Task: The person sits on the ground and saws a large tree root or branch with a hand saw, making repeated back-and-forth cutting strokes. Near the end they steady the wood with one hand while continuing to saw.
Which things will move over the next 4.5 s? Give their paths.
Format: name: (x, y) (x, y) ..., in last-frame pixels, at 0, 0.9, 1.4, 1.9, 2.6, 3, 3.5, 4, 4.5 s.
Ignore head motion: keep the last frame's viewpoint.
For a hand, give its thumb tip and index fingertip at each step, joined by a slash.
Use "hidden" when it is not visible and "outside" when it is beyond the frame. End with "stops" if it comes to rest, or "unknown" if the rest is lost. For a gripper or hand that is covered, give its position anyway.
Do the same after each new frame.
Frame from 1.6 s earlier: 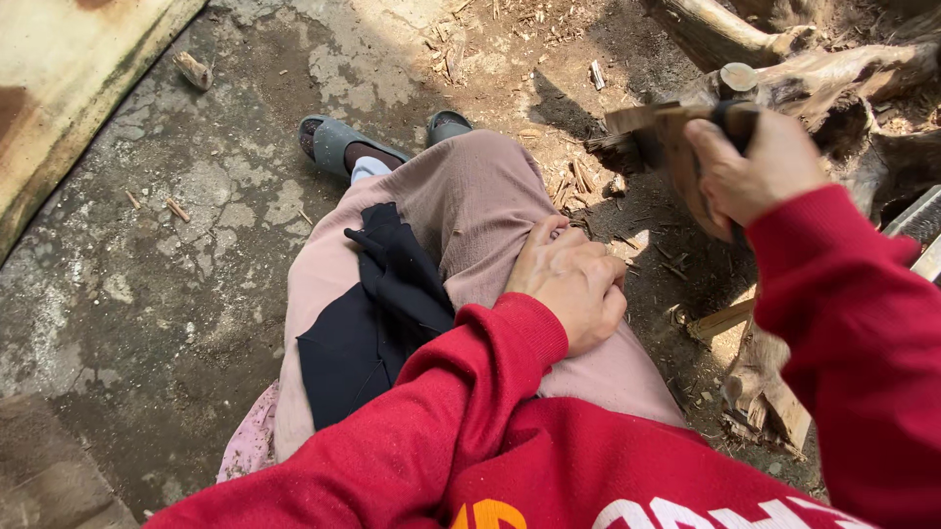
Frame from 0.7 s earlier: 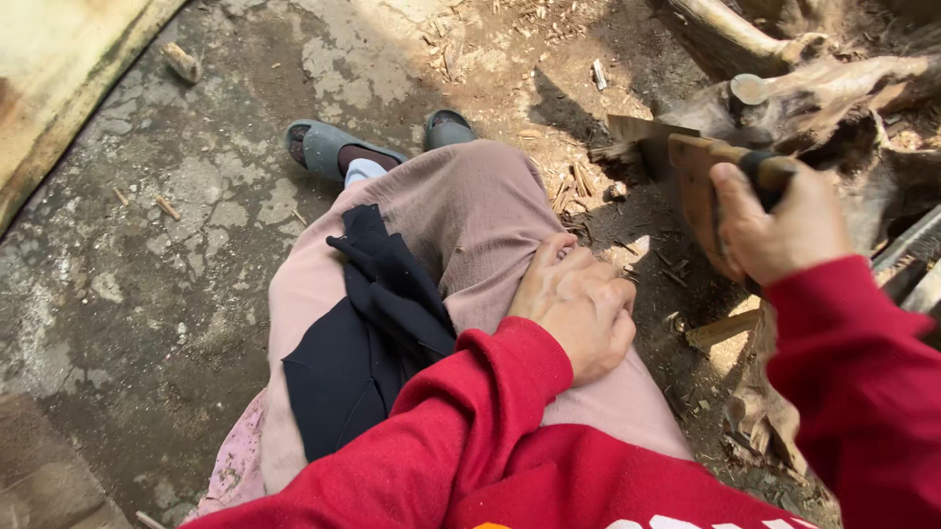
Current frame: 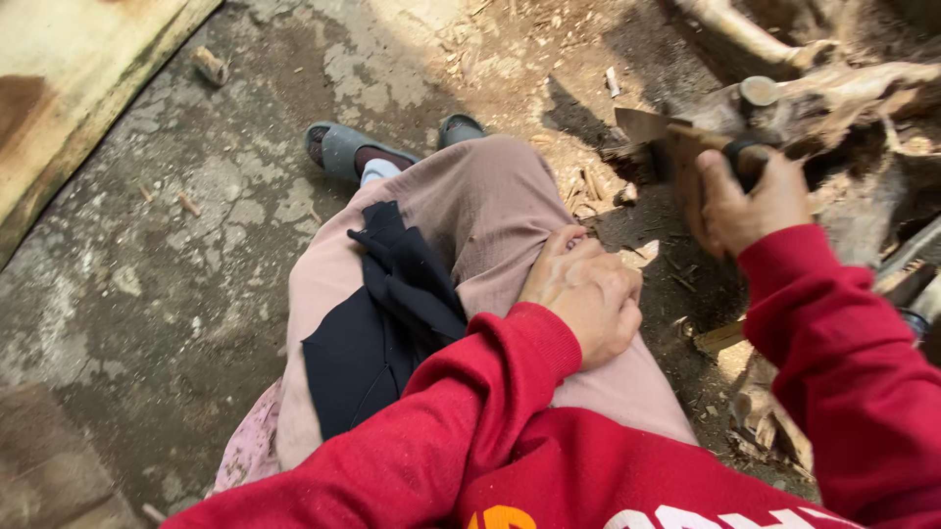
hand saw with wooden handle: (685, 159) (731, 237) (714, 228) (683, 168) (699, 205) (677, 151) (695, 189) (712, 231) (720, 246)
right hand: (692, 154)/(696, 164) (751, 282)/(763, 303) (728, 270)/(747, 287) (684, 194)/(705, 205) (713, 246)/(727, 257) (682, 177)/(702, 183) (710, 214)/(725, 236) (729, 274)/(740, 287) (739, 311)/(757, 325)

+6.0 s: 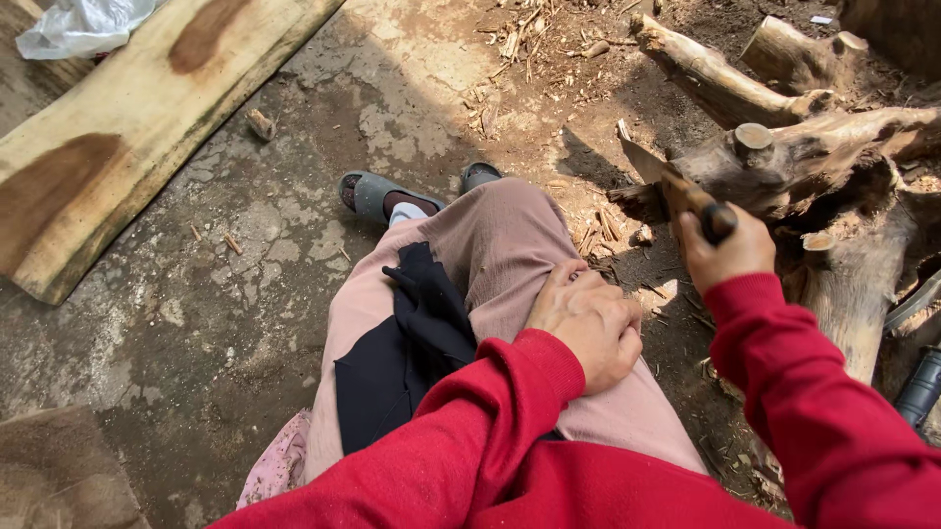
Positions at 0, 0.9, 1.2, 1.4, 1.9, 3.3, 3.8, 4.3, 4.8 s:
hand saw with wooden handle: (678, 194) (703, 230) (696, 212) (677, 185) (689, 193) (707, 219) (682, 199) (670, 183) (688, 205)
right hand: (681, 216)/(697, 213) (721, 269)/(738, 253) (712, 234)/(728, 220) (680, 194)/(701, 195) (698, 194)/(711, 214) (734, 209)/(740, 243) (695, 188)/(703, 217) (685, 171)/(694, 200) (709, 207)/(714, 225)

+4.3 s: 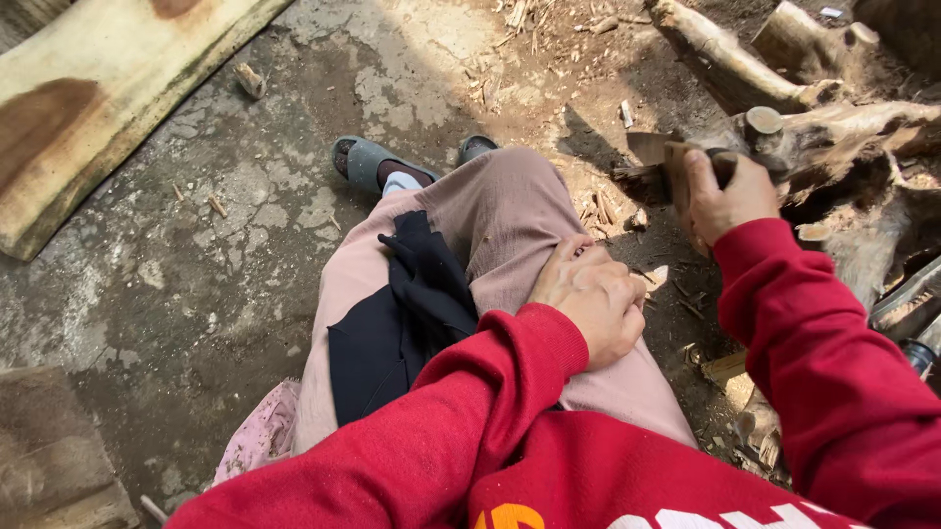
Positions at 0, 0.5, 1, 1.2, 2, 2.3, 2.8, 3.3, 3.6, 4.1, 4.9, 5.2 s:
hand saw with wooden handle: (675, 165) (691, 188) (718, 220) (677, 168) (712, 268) (693, 214) (711, 264) (718, 286) (684, 194) (690, 232) (678, 169) (731, 226)
left hand: (636, 311)/(631, 311) (632, 314)/(628, 311) (633, 313)/(629, 310) (633, 313)/(627, 311) (629, 316)/(624, 315) (625, 320)/(622, 321) (630, 320)/(622, 322) (620, 321)/(612, 325) (629, 314)/(622, 315) (623, 322)/(616, 324) (633, 316)/(626, 316) (635, 319)/(634, 311)
right hand: (691, 153)/(697, 184) (713, 191)/(716, 209) (756, 241)/(744, 265) (689, 165)/(699, 188) (730, 321)/(734, 347) (699, 245)/(712, 271) (728, 311)/(737, 338) (735, 348)/(738, 370) (686, 229)/(699, 247) (699, 278)/(714, 301) (685, 165)/(714, 173) (778, 256)/(782, 259)

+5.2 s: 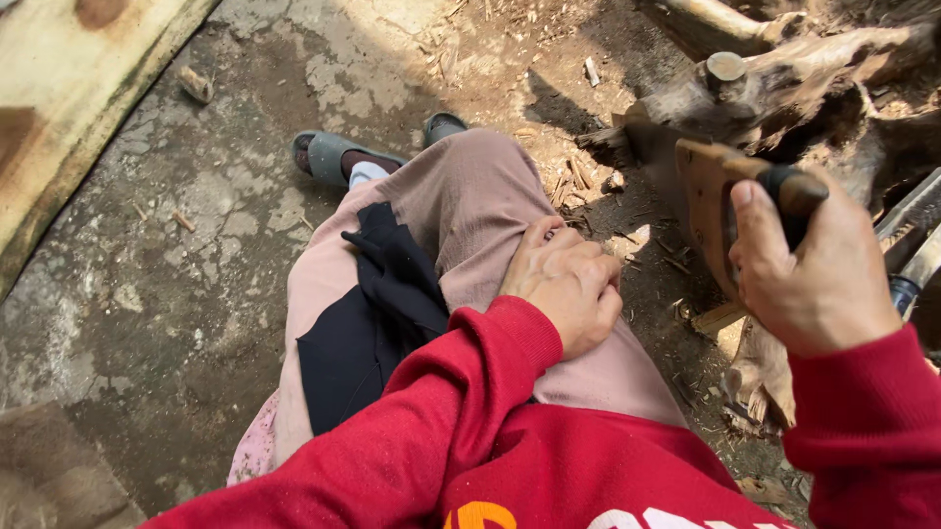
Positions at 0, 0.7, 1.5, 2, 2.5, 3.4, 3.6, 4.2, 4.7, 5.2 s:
hand saw with wooden handle: (700, 182) (662, 136) (649, 128) (641, 123) (663, 142) (696, 174) (676, 152) (664, 153) (691, 209) (693, 235)
right hand: (748, 207)/(754, 210) (683, 125)/(701, 139) (656, 109)/(672, 120) (648, 102)/(651, 108) (679, 135)/(679, 139) (720, 183)/(724, 192) (699, 155)/(699, 148) (681, 159)/(696, 170) (708, 255)/(726, 267) (719, 290)/(733, 298)

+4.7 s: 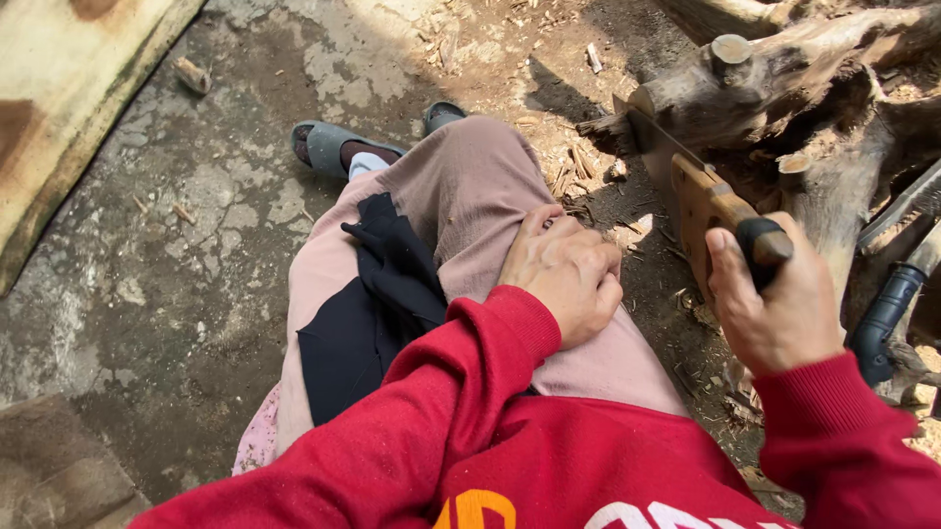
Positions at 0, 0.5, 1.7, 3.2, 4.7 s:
hand saw with wooden handle: (694, 197) (696, 224) (696, 184) (648, 108) (723, 165)
right hand: (711, 243)/(729, 255) (721, 279)/(736, 286) (719, 216)/(729, 211) (651, 93)/(662, 115) (750, 160)/(742, 169)

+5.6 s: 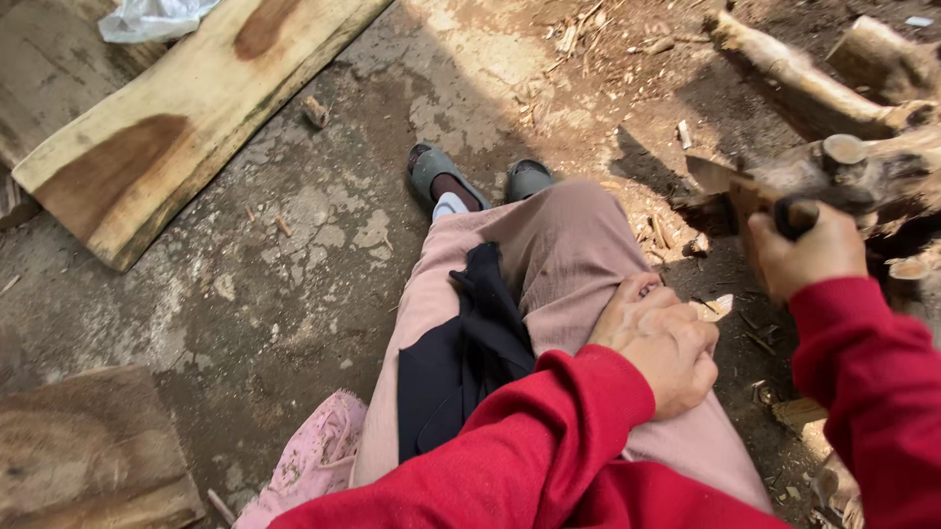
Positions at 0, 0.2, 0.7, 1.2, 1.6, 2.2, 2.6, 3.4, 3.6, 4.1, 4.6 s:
hand saw with wooden handle: (750, 206) (752, 211) (744, 197) (762, 223) (789, 268) (792, 276) (743, 207) (762, 239) (789, 295) (795, 316) (780, 282)
right hand: (751, 215)/(769, 219) (756, 229)/(785, 229) (747, 203)/(765, 216) (769, 241)/(801, 245) (799, 316)/(821, 317) (804, 326)/(820, 296) (736, 234)/(761, 234) (770, 285)/(787, 266) (807, 355)/(827, 351) (808, 380)/(826, 396) (785, 340)/(805, 346)

